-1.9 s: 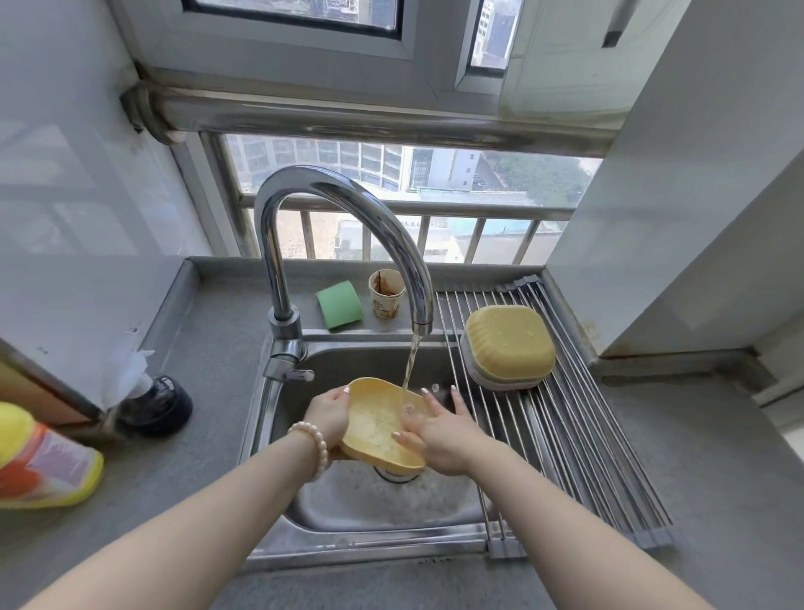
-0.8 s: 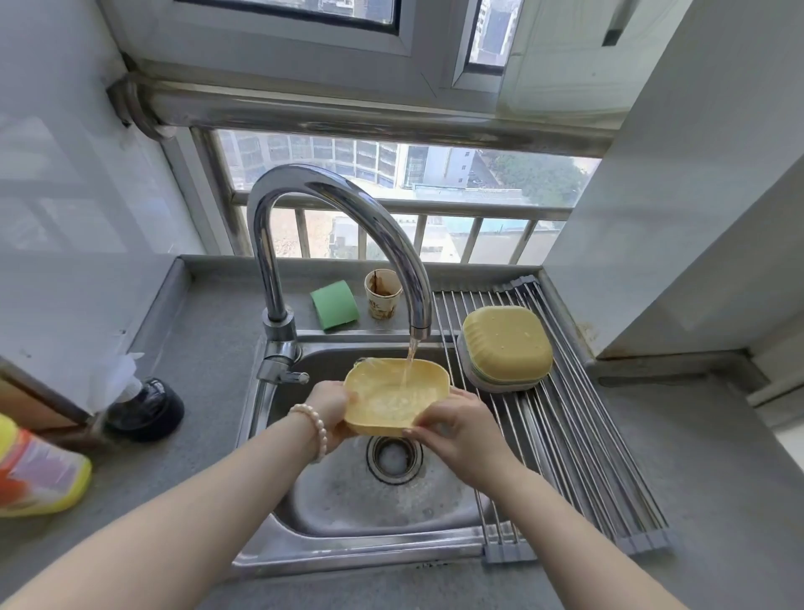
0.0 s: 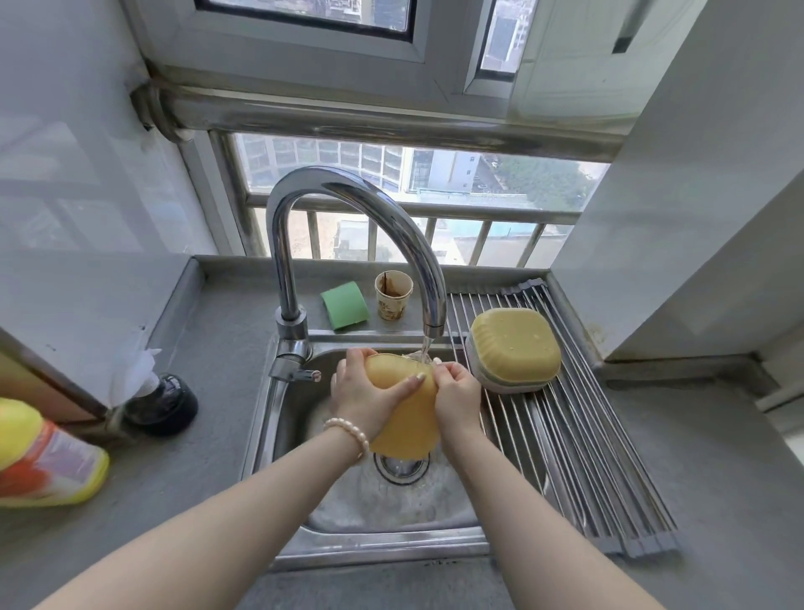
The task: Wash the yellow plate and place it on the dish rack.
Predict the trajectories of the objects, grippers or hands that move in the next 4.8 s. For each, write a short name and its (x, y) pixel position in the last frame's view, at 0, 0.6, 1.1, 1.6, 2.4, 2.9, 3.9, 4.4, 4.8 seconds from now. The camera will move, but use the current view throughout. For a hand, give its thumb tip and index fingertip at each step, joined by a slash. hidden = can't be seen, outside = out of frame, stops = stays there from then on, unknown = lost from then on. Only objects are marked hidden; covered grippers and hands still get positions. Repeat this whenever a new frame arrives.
yellow square plate: (401, 406) (411, 402) (401, 408) (426, 405) (415, 406) (412, 402) (413, 399) (410, 394) (395, 378)
left hand: (420, 374)/(375, 353) (412, 345)/(392, 369) (376, 340)/(377, 382) (449, 362)/(414, 356) (434, 357)/(420, 355) (411, 328)/(408, 345) (395, 327)/(368, 341) (360, 347)/(370, 365) unknown
right hand: (437, 362)/(428, 379) (440, 340)/(435, 349) (408, 343)/(404, 366) (458, 360)/(448, 375) (444, 343)/(432, 365) (458, 351)/(447, 381) (459, 368)/(444, 379) (412, 338)/(431, 334) (374, 405)/(378, 376)

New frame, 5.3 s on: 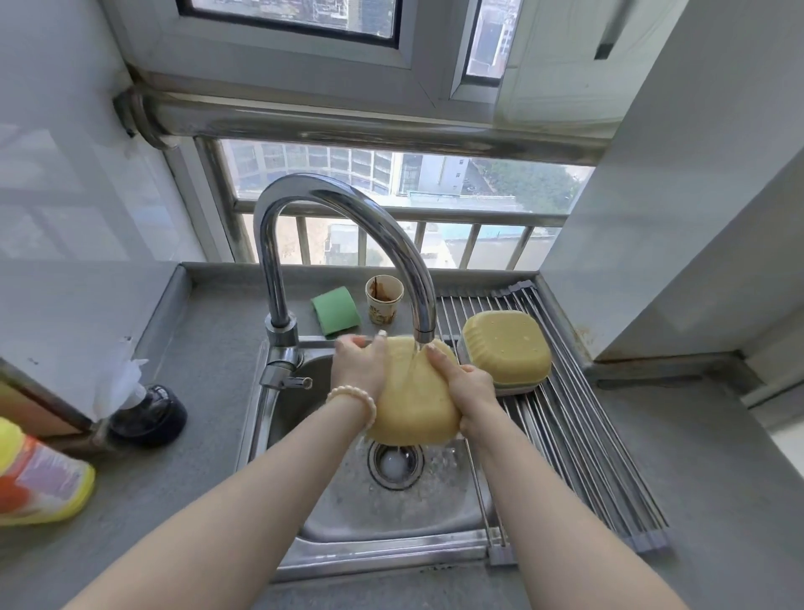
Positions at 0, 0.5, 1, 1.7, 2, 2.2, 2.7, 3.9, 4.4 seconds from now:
yellow square plate: (412, 391) (402, 373) (405, 385) (391, 388) (400, 399) (378, 402) (419, 381) (393, 375) (383, 390)
left hand: (380, 331)/(361, 342) (437, 379)/(430, 373) (391, 344)/(370, 329) (346, 352)/(345, 358) (354, 362)/(369, 400) (358, 365)/(389, 402) (360, 349)/(406, 378) (336, 331)/(374, 367) (337, 331)/(353, 377)
right hand: (421, 347)/(435, 371) (437, 345)/(419, 375) (419, 344)/(427, 369) (422, 362)/(411, 370) (405, 369)/(401, 367) (380, 426)/(369, 409) (383, 392)/(432, 351) (377, 437)/(348, 409) (431, 424)/(418, 405)

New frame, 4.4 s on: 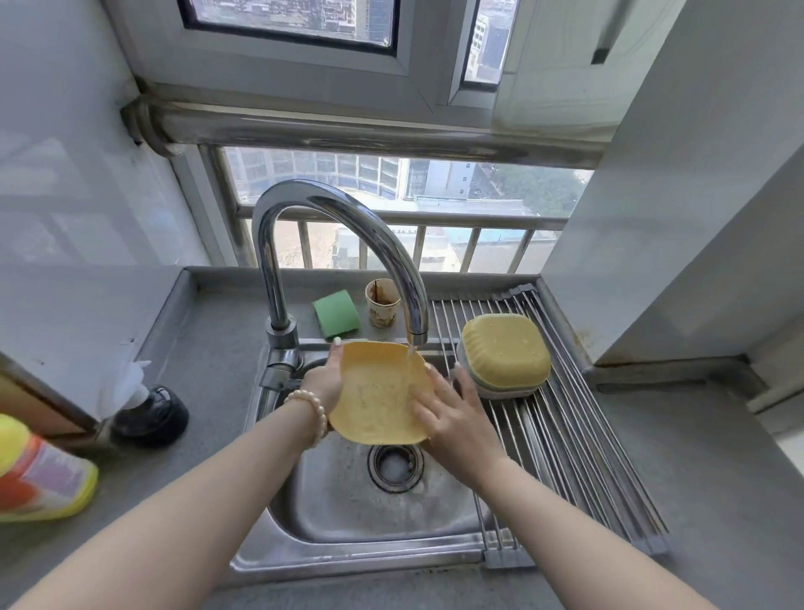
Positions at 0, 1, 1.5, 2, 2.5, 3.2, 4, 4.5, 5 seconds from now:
yellow square plate: (381, 392) (387, 406) (394, 404) (392, 428) (409, 392) (392, 401) (403, 389) (418, 405) (440, 400)
left hand: (335, 334)/(351, 379) (346, 398)/(363, 389) (351, 384)/(363, 359) (362, 440)/(366, 437) (372, 386)/(381, 327) (354, 438)/(342, 362) (397, 402)/(366, 380) (425, 350)/(395, 347) (414, 338)/(403, 351)
right hand: (429, 427)/(416, 408) (423, 397)/(428, 363) (424, 402)/(422, 401) (430, 395)/(428, 409) (430, 420)/(432, 392) (437, 405)/(433, 375) (451, 402)/(457, 411) (446, 421)/(438, 414) (479, 407)/(465, 406)

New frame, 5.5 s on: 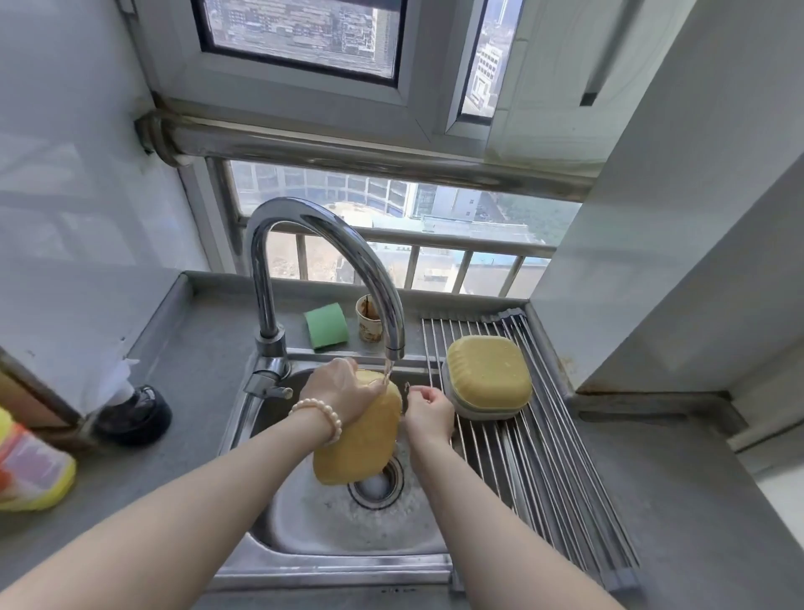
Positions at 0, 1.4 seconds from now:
yellow square plate: (358, 428) (460, 388)
left hand: (386, 374)/(356, 376) (438, 389)/(422, 394)
right hand: (411, 395)/(403, 395) (491, 372)/(506, 355)

